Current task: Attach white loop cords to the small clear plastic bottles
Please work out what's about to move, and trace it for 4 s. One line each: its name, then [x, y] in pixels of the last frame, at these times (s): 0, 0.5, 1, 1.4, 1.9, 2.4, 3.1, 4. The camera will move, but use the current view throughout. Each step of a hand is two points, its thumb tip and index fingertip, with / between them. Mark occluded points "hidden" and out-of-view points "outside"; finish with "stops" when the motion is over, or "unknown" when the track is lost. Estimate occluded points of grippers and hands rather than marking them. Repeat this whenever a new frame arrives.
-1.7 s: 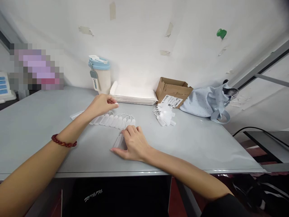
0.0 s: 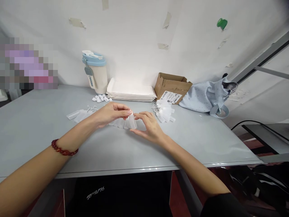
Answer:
small clear plastic bottle: [132, 122] [135, 116] [136, 118] [135, 118] [136, 119] [137, 117] stops
left hand: [132, 113]/[132, 116] [134, 110]/[132, 111] [133, 113]/[134, 111] [133, 111]/[134, 113] [134, 115]/[132, 112] [135, 111]/[135, 112] [135, 114]/[132, 119] [136, 114]/[131, 123]
right hand: [131, 130]/[131, 117] [135, 121]/[136, 118] [136, 118]/[133, 125] [135, 120]/[132, 120] [137, 118]/[134, 124] [138, 117]/[135, 119] [138, 116]/[138, 124] [138, 119]/[136, 115]

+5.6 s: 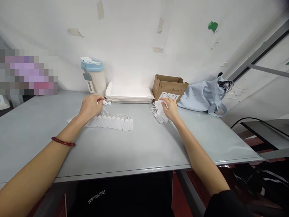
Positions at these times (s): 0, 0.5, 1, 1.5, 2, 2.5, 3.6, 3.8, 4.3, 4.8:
small clear plastic bottle: [131, 125] [131, 125] [131, 125] [131, 125] [131, 125] [135, 119] stops
small white cap: hidden hidden hidden [116, 101] [127, 110] [130, 112] stops
left hand: [102, 100]/[104, 99] [110, 103]/[112, 102] unknown
right hand: [163, 102]/[159, 99] [163, 102]/[161, 99] [151, 107]/[150, 103] [129, 128]/[131, 117] [125, 134]/[130, 120] [133, 126]/[133, 112] [135, 125]/[132, 113] [134, 126]/[131, 113] [134, 126]/[134, 112] [135, 125]/[135, 119]

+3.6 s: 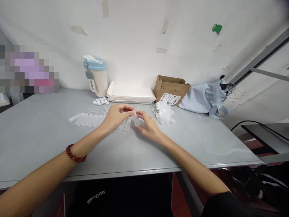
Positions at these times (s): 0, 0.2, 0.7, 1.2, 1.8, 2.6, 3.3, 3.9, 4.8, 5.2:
small white cap: [135, 113] [134, 113] [134, 112] [134, 112] [134, 113] [134, 114] [135, 115] [135, 116] [136, 119] [134, 115]
left hand: [137, 112]/[134, 110] [137, 113]/[134, 111] [136, 113]/[135, 110] [136, 112]/[134, 111] [136, 113]/[134, 112] [136, 111]/[134, 112] [137, 115]/[136, 117] [136, 114]/[135, 120] [139, 120]/[135, 125] [136, 112]/[132, 120]
right hand: [136, 126]/[134, 113] [136, 126]/[134, 114] [136, 127]/[136, 112] [137, 126]/[137, 119] [139, 127]/[135, 128] [136, 120]/[141, 115] [138, 118]/[141, 118] [139, 119]/[140, 116] [141, 115]/[147, 126] [137, 120]/[137, 115]

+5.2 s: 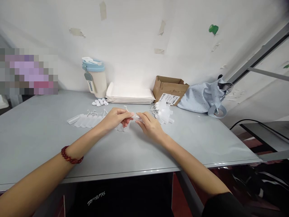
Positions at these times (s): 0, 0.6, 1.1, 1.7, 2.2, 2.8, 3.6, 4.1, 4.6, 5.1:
small clear plastic bottle: [137, 118] [139, 119] [148, 110] [163, 106] hidden hidden hidden hidden hidden hidden
small clear plastic bottle: [126, 128] [126, 128] [126, 128] [126, 128] [126, 128] [126, 128] [126, 126] [130, 124] [134, 119] [133, 119]
small white cap: [133, 116] [134, 119] [142, 108] hidden hidden hidden hidden hidden hidden hidden
small white cap: hidden hidden hidden hidden hidden hidden [117, 105] [121, 107] [128, 110] [131, 110]
left hand: [135, 113]/[131, 121] [137, 118]/[131, 126] [131, 112]/[130, 115] [101, 102]/[101, 102] [109, 105]/[109, 110] [106, 107]/[109, 107] [119, 106]/[119, 103] [123, 104]/[123, 104] [129, 109]/[129, 106] [131, 109]/[131, 106]
right hand: [136, 121]/[136, 116] [139, 117]/[142, 124] [146, 112]/[144, 109] [163, 107]/[162, 104] [165, 109]/[164, 108] [170, 111]/[167, 111] [122, 135]/[125, 120] [127, 131]/[128, 116] [132, 126]/[133, 112] [132, 125]/[131, 114]

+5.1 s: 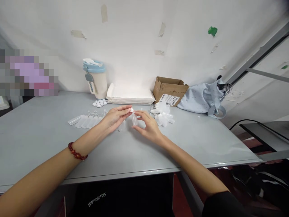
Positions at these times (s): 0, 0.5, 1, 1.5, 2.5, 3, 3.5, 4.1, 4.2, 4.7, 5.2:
left hand: [131, 110]/[131, 107] [133, 110]/[133, 107] [133, 111]/[132, 110] [133, 111]/[132, 108] [132, 110]/[125, 117] [133, 111]/[130, 117] [134, 113]/[133, 116] [136, 113]/[129, 122] [136, 114]/[130, 122] [136, 116]/[135, 118] [136, 114]/[129, 122]
right hand: [133, 126]/[132, 114] [133, 125]/[132, 115] [136, 124]/[130, 117] [135, 125]/[131, 120] [142, 121]/[135, 114] [141, 119]/[137, 114] [140, 117]/[138, 117] [143, 117]/[139, 116] [144, 116]/[140, 118] [143, 114]/[147, 122] [139, 118]/[138, 118]

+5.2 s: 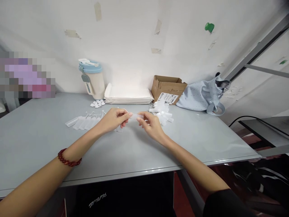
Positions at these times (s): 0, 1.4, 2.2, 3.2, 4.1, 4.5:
small clear plastic bottle: [135, 117] [164, 117] hidden hidden hidden hidden
small clear plastic bottle: [120, 129] [120, 129] [120, 129] [123, 121] [125, 118] [127, 117]
small white cap: hidden hidden hidden [115, 105] [126, 109] [126, 112]
left hand: [134, 114]/[127, 122] [97, 101]/[97, 100] [98, 108]/[98, 107] [117, 105]/[116, 103] [127, 108]/[126, 107] [128, 110]/[128, 110]
right hand: [137, 118]/[136, 118] [163, 114]/[163, 113] [144, 115]/[144, 115] [123, 128]/[123, 113] [129, 125]/[125, 112] [131, 121]/[125, 111]

